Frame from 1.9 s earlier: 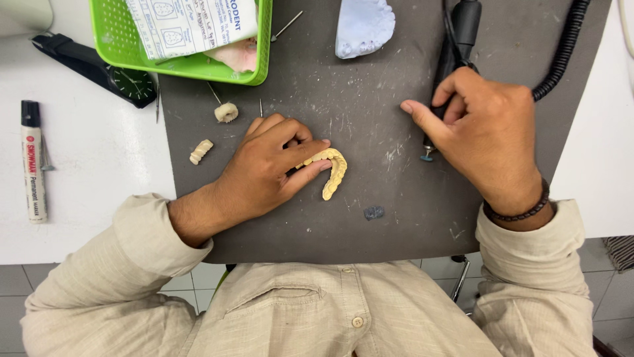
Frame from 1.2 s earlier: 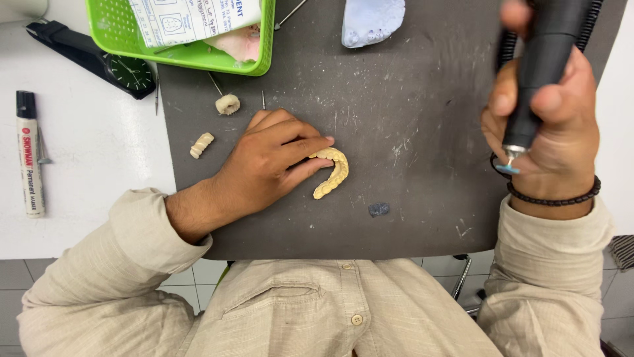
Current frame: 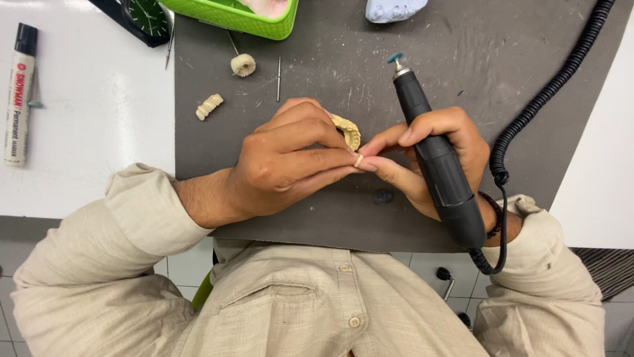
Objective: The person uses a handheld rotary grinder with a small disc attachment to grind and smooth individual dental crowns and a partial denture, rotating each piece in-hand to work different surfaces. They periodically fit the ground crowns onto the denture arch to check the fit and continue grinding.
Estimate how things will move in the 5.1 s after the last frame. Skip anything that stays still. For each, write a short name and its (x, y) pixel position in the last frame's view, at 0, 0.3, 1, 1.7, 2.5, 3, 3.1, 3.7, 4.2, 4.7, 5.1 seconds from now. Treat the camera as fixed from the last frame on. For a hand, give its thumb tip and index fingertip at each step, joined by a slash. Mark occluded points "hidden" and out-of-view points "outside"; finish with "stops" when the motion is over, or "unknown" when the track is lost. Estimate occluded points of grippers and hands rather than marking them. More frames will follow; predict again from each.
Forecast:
black rotary grinder with blue disc: (440, 164) (449, 168) (465, 170) (524, 199) (517, 194) (518, 195) (519, 195) (517, 198) stops
small ivory dental crown: (359, 161) (367, 167) (368, 172) (382, 172) stops
left hand: (357, 173)/(354, 158) (357, 179)/(361, 164) (359, 184)/(359, 167) (370, 181)/(372, 168) (371, 179)/(370, 166) unknown
right hand: (374, 157)/(410, 132) (384, 165)/(422, 136) (429, 183)/(437, 123) (426, 190)/(439, 163) (412, 187)/(420, 160) (414, 188)/(421, 160) (415, 187)/(422, 159) (410, 193)/(418, 164) (416, 189)/(425, 163) (409, 187)/(422, 160) (411, 186)/(423, 160)

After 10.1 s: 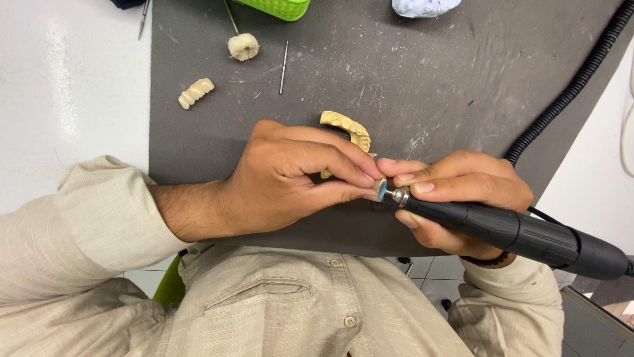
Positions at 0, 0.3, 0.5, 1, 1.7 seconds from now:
black rotary grinder with blue disc: (511, 232) (514, 229) (515, 226) (513, 230) (531, 211)
right hand: (402, 206)/(417, 184) (401, 205)/(416, 182) (409, 201)/(426, 177) (403, 202)/(420, 180) (435, 190)/(454, 160)

